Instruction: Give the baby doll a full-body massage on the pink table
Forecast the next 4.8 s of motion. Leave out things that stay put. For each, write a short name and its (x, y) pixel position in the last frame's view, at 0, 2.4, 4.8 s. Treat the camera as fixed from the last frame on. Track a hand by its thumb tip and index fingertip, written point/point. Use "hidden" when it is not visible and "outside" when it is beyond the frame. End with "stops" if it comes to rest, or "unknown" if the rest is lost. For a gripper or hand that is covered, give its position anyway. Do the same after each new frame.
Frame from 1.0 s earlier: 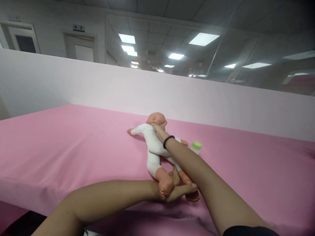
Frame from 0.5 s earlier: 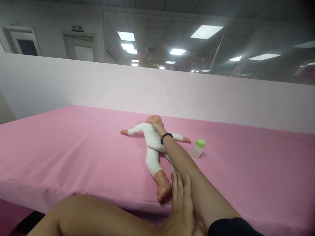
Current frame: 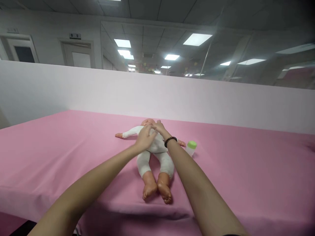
left hand: (154, 131)/(158, 127) (148, 139)/(148, 139) unknown
right hand: (151, 122)/(153, 122) (155, 140)/(154, 141) (155, 143)/(155, 143)

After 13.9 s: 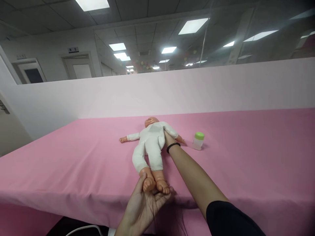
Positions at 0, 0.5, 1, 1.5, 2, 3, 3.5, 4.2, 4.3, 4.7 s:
left hand: (146, 171)/(159, 180) (152, 177)/(156, 184) unknown

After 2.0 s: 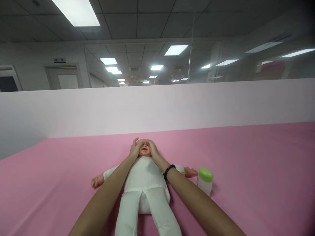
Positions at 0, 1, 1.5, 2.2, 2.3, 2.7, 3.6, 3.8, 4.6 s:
left hand: (143, 141)/(139, 138) (140, 142)/(140, 139) (141, 141)/(140, 139) (141, 141)/(140, 139) (140, 141)/(140, 139) (143, 153)/(137, 139) (142, 142)/(139, 139) (140, 142)/(138, 139) (142, 152)/(138, 138)
right hand: (147, 140)/(146, 141) (147, 143)/(146, 139) (146, 142)/(146, 139) (145, 142)/(146, 139) (146, 142)/(146, 138) (144, 154)/(147, 138) (145, 143)/(145, 138) (147, 142)/(146, 137) (145, 151)/(146, 138)

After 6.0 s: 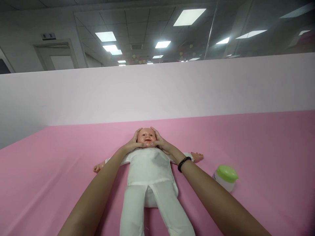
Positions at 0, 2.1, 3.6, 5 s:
left hand: (147, 145)/(142, 128) (157, 164)/(155, 144) (151, 181)/(148, 157) (143, 169)/(138, 155)
right hand: (150, 144)/(151, 127) (156, 148)/(145, 138) (150, 177)/(146, 158) (153, 174)/(151, 156)

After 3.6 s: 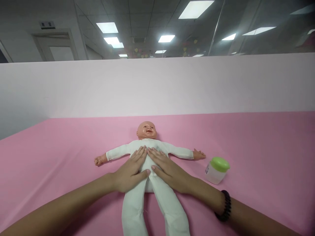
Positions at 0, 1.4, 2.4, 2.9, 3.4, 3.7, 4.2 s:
baby doll in white bodysuit: (149, 161) (149, 161) (149, 161) (148, 162) (149, 165) (151, 176) (148, 162)
left hand: (151, 169)/(149, 149) (144, 159)/(139, 147) (127, 154)/(129, 143) (113, 142)/(105, 135) (125, 143)/(118, 138) (136, 157)/(139, 147) (120, 142)/(117, 140)
right hand: (151, 166)/(147, 150) (154, 164)/(152, 148) (167, 154)/(166, 144) (185, 143)/(193, 135) (179, 143)/(181, 137) (166, 162)/(163, 153) unknown

